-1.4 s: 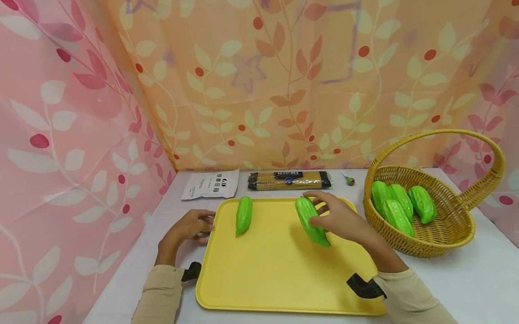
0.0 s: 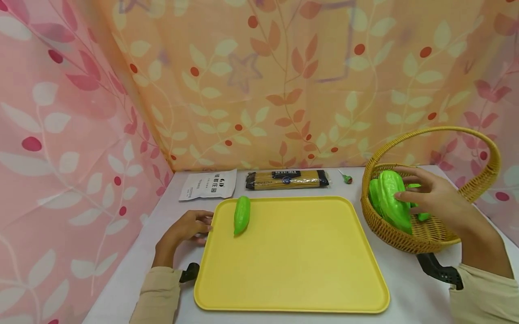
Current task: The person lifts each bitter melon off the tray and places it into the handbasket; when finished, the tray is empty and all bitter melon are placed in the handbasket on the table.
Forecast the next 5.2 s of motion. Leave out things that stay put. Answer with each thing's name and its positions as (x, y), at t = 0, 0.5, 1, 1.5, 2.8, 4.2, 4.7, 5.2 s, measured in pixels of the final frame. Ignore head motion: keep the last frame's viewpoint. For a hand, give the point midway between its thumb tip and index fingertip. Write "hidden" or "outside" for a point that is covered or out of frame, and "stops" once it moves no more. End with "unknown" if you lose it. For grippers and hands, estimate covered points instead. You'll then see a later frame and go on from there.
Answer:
green bitter melon: (394, 200) (415, 200) (420, 207) (418, 213) (419, 217) stops
right hand: (394, 181) (419, 183) (426, 193) (422, 201) (424, 201) (369, 188) (326, 202) (300, 210)

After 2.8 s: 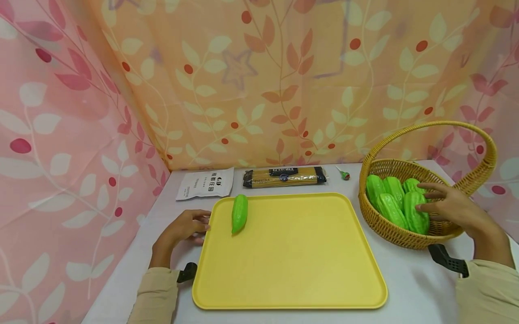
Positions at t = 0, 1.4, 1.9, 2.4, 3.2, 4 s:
right hand: (421, 196) (367, 184) (324, 200) (298, 208) (254, 213) (235, 214)

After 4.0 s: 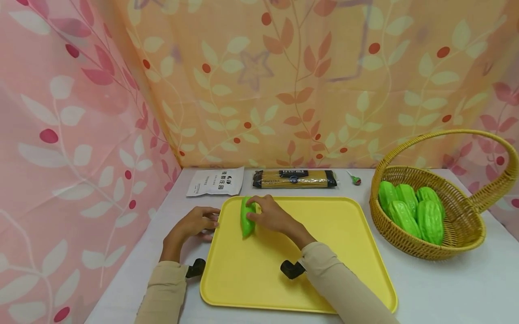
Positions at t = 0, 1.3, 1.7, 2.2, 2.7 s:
green bitter melon: (247, 217) (283, 226) (315, 223) (358, 214) (400, 203)
right hand: (244, 212) (281, 215) (313, 211) (358, 200) (406, 188)

